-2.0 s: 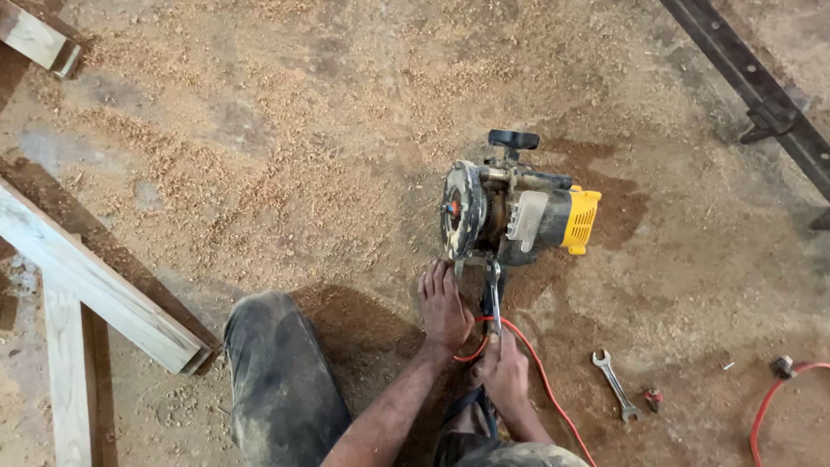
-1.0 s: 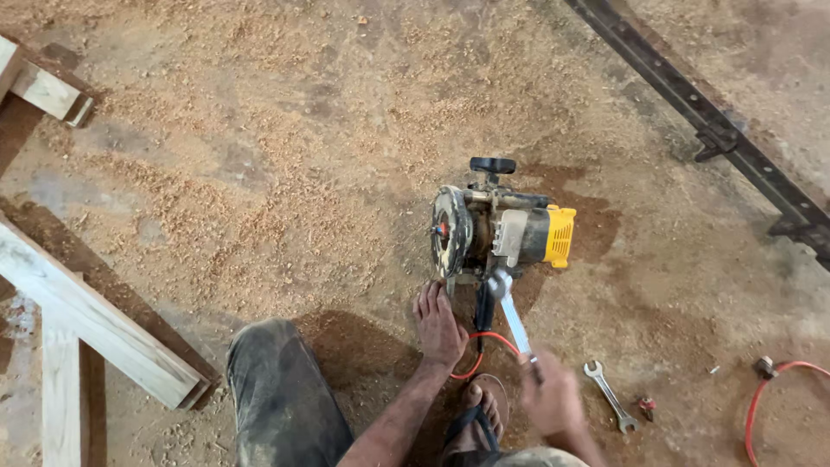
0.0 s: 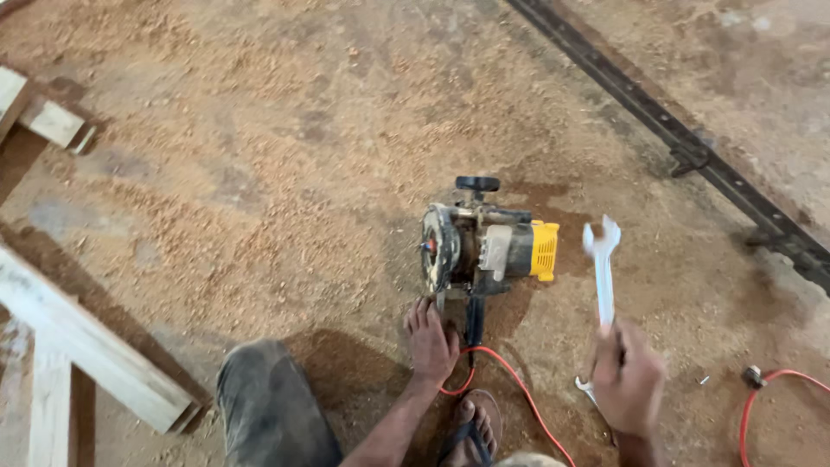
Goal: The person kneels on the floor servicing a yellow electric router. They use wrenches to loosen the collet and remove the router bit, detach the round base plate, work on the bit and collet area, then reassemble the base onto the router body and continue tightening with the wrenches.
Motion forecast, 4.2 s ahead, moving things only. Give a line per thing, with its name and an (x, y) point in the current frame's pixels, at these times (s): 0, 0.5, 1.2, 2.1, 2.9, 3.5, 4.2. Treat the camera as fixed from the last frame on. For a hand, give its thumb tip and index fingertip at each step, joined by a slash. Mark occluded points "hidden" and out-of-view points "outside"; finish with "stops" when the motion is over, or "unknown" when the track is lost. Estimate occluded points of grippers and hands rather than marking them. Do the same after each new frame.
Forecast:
yellow and black electric router: (486, 249) (481, 252) (478, 256) (465, 251) (496, 283) (480, 291) (497, 288)
large steel open-end wrench: (604, 288) (568, 370) stops
left hand: (453, 327)/(433, 300) (450, 298)/(445, 302) (437, 309)/(430, 314) (480, 327)/(471, 323) (449, 260)/(443, 262) (418, 254)/(423, 278) (442, 331)/(505, 278)
right hand: (607, 334)/(602, 339) (510, 301)/(499, 316) (485, 296)/(482, 307) (476, 333)/(474, 321) (528, 358)/(527, 354) (511, 364)/(513, 352) (550, 292)/(549, 279)

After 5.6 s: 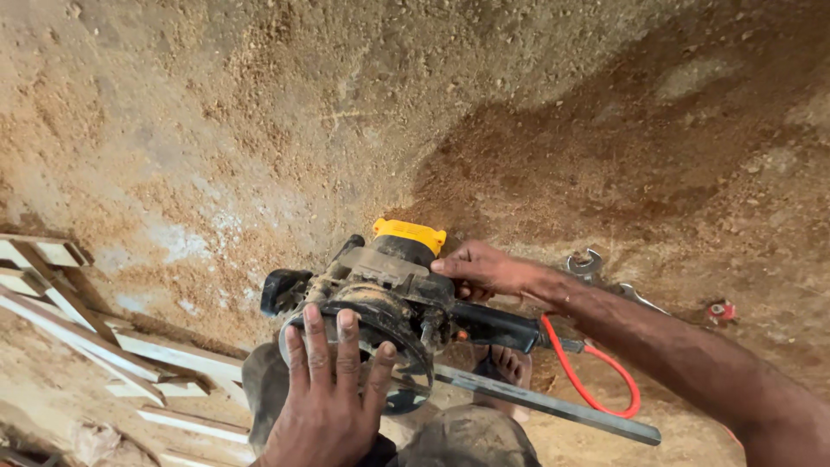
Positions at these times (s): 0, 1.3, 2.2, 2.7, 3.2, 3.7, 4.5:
yellow and black electric router: (376, 305) (366, 303) (398, 301) (420, 296) (390, 309) (395, 303) (383, 305)
left hand: (377, 383)/(387, 336) (359, 373)/(378, 325) (405, 364)/(350, 291) (380, 258)/(377, 238) (369, 277)/(355, 244) (366, 257)/(363, 237) (361, 271)/(342, 220)
right hand: (437, 266)/(462, 290) (437, 334)/(429, 304) (462, 298)/(472, 250) (443, 249)/(463, 247) (399, 265)/(428, 240) (398, 255)/(431, 247) (413, 255)/(440, 237)

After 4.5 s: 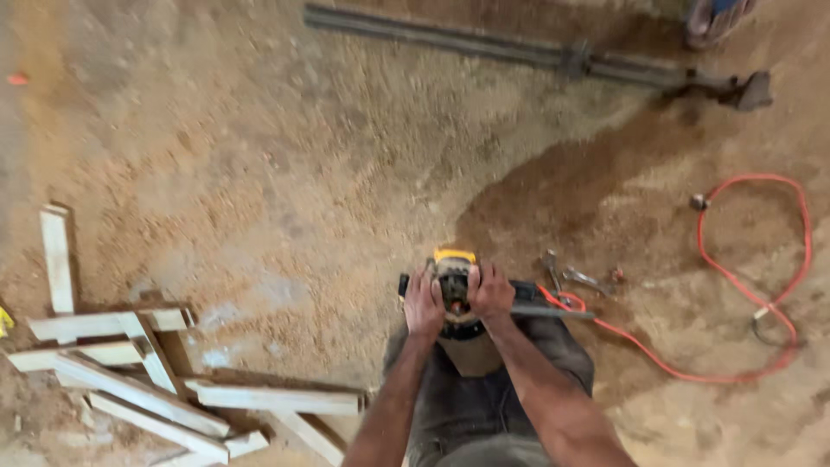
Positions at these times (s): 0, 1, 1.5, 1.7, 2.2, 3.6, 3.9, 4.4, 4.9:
yellow and black electric router: (455, 288) (451, 281) (451, 284) (445, 285) (435, 285) (430, 293) stops
left hand: (442, 271)/(428, 247) (439, 327)/(438, 285) (448, 310)/(446, 277) (452, 323)/(444, 284) (447, 343)/(431, 286) (443, 353)/(430, 298) stops
right hand: (469, 257)/(478, 250) (468, 260)/(471, 248) (463, 260)/(474, 245) (464, 263)/(468, 252) (490, 235)/(486, 247) (442, 278)/(462, 291) (450, 275)/(455, 289) (448, 276)/(460, 291) (464, 263)/(461, 276)

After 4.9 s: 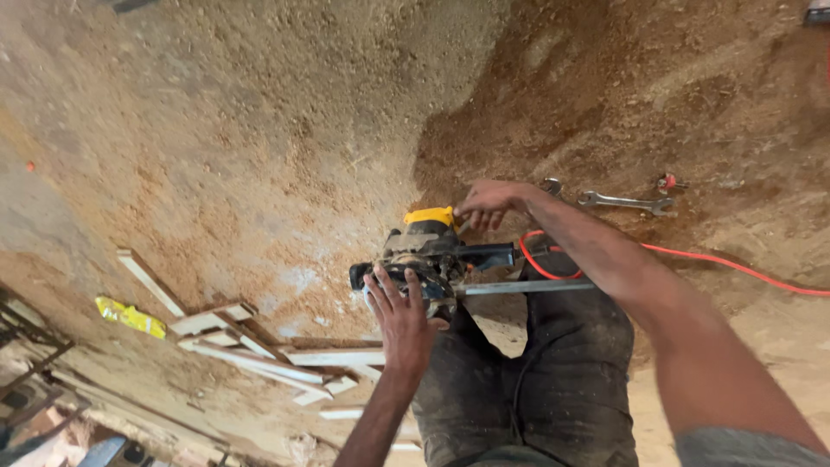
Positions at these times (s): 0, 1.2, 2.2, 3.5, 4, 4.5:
yellow and black electric router: (418, 259) (437, 257) (478, 190) (497, 186) (497, 192) (494, 198)
left hand: (448, 324)/(410, 269) (381, 269)/(400, 267) (392, 274)/(405, 253) (420, 231)/(420, 222) (500, 248)/(499, 240) (489, 241)/(500, 235)
right hand: (452, 212)/(458, 225) (501, 268)/(503, 266) (480, 239)/(490, 218) (501, 250)/(517, 233) (514, 212)/(520, 221) (507, 217)/(514, 224)

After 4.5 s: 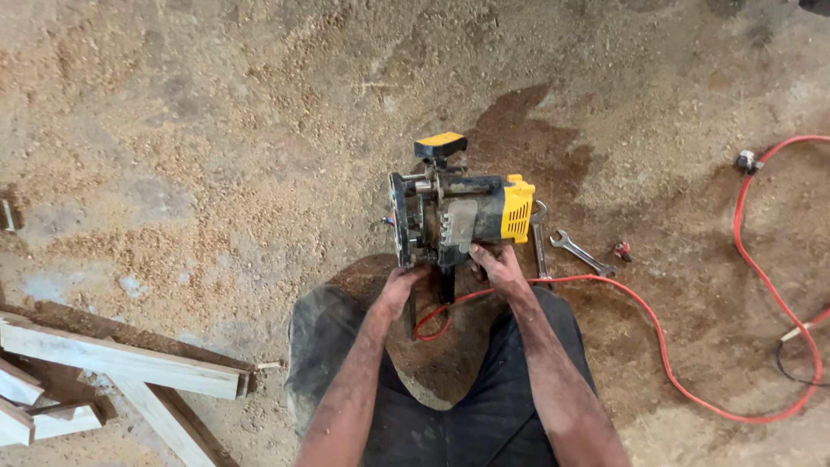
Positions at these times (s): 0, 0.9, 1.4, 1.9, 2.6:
yellow and black electric router: (459, 217) hidden hidden (391, 198) (377, 257)

